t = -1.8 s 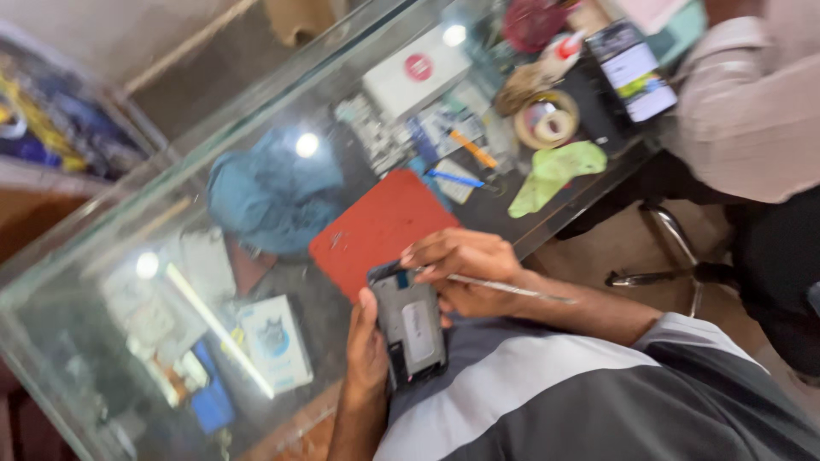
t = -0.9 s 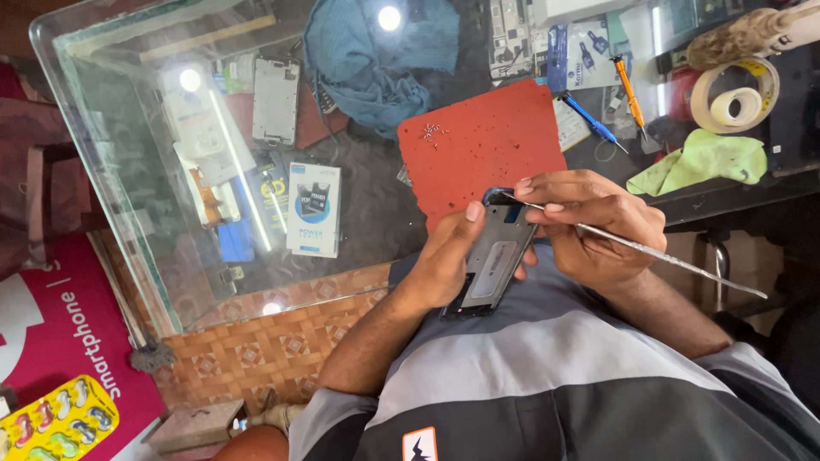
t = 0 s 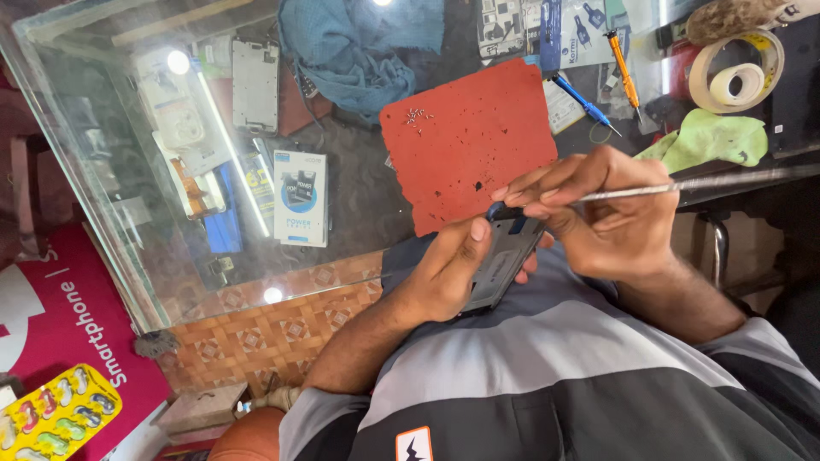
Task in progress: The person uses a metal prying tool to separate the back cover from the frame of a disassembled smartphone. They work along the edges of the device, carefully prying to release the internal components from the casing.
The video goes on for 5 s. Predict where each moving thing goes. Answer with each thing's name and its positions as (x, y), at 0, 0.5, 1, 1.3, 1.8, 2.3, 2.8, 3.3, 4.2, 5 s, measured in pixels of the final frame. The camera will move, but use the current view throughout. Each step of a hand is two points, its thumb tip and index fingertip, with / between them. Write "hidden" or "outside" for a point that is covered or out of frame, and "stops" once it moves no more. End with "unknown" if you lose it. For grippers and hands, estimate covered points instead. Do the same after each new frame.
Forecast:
disassembled smartphone frame: (501, 260) (510, 268) (509, 265) (503, 255) (503, 256) (502, 256) (496, 248) (472, 204) (474, 218) (485, 222)
metal prying tool: (653, 191) (673, 214) (652, 170) (682, 168) (670, 206) (675, 206) (672, 202) (613, 136) (580, 168) (618, 116)
left hand: (477, 220)/(537, 235) (486, 243)/(536, 252) (486, 214)/(544, 240) (471, 206)/(540, 223) (482, 209)/(547, 228) (483, 203)/(547, 222) (478, 190)/(539, 212) (458, 138)/(514, 166) (459, 159)/(505, 195) (472, 160)/(524, 190)
right hand: (532, 207)/(557, 201) (534, 220)/(558, 219) (541, 217)/(559, 210) (578, 193)/(583, 184) (553, 200)/(586, 194) (553, 197)/(583, 192) (545, 190)/(571, 186) (521, 139)/(535, 135) (494, 155)/(516, 157) (517, 155)/(535, 148)

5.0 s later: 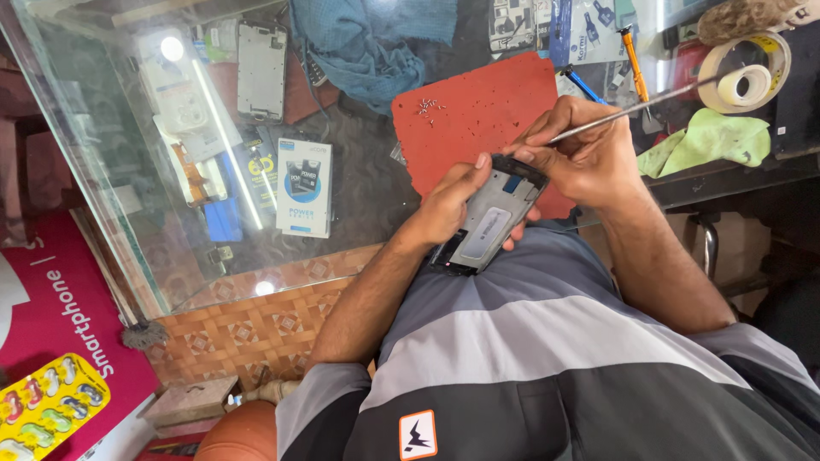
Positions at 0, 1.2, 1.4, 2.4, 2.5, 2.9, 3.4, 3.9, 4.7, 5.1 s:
disassembled smartphone frame: (489, 215) (487, 212) (488, 215) (494, 220) (495, 219) (497, 220) (504, 227) (503, 231) (497, 224) (498, 219)
metal prying tool: (625, 111) (632, 211) (639, 187) (667, 198) (667, 198) (651, 225) (650, 155) (652, 162) (647, 139) (691, 186)
left hand: (478, 152)/(529, 184) (468, 158)/(519, 175) (471, 163)/(522, 181) (476, 169)/(529, 189) (478, 170)/(530, 190) (480, 170)/(529, 192) (489, 184)/(533, 203) (491, 182)/(535, 204) (476, 177)/(529, 199) (451, 178)/(525, 161)
right hand: (523, 148)/(541, 141) (530, 170)/(557, 170) (535, 161)/(560, 164) (558, 170)/(580, 173) (557, 173)/(578, 177) (548, 175)/(572, 180) (559, 174)/(585, 179) (552, 177)/(576, 180) (557, 172)/(574, 164) (586, 172)/(609, 153)

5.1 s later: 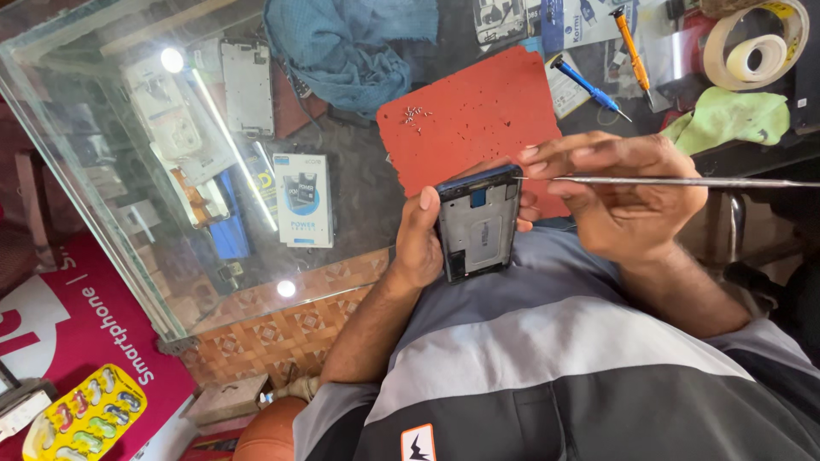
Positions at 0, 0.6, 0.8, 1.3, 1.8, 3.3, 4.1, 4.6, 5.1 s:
disassembled smartphone frame: (478, 224) (487, 228) (491, 235) (482, 227) (494, 219) (507, 234) (498, 221) (498, 226) (491, 226)
metal prying tool: (669, 181) (656, 176) (653, 110) (664, 212) (652, 197) (631, 136) (649, 242) (652, 136) (621, 96)
left hand: (424, 187)/(505, 161) (444, 188)/(511, 175) (452, 196)/(517, 182) (441, 173)/(502, 177) (470, 163)/(500, 156) (494, 178)/(530, 189) (470, 175)/(484, 196) (472, 187)/(486, 206) (463, 173)/(505, 171)
right hand: (560, 172)/(582, 151) (547, 164)/(579, 163) (559, 162)/(584, 160) (538, 171)/(564, 178) (546, 174)/(575, 163) (565, 170)/(586, 160) (541, 178)/(572, 189) (554, 158)/(574, 158) (543, 147)/(551, 149)

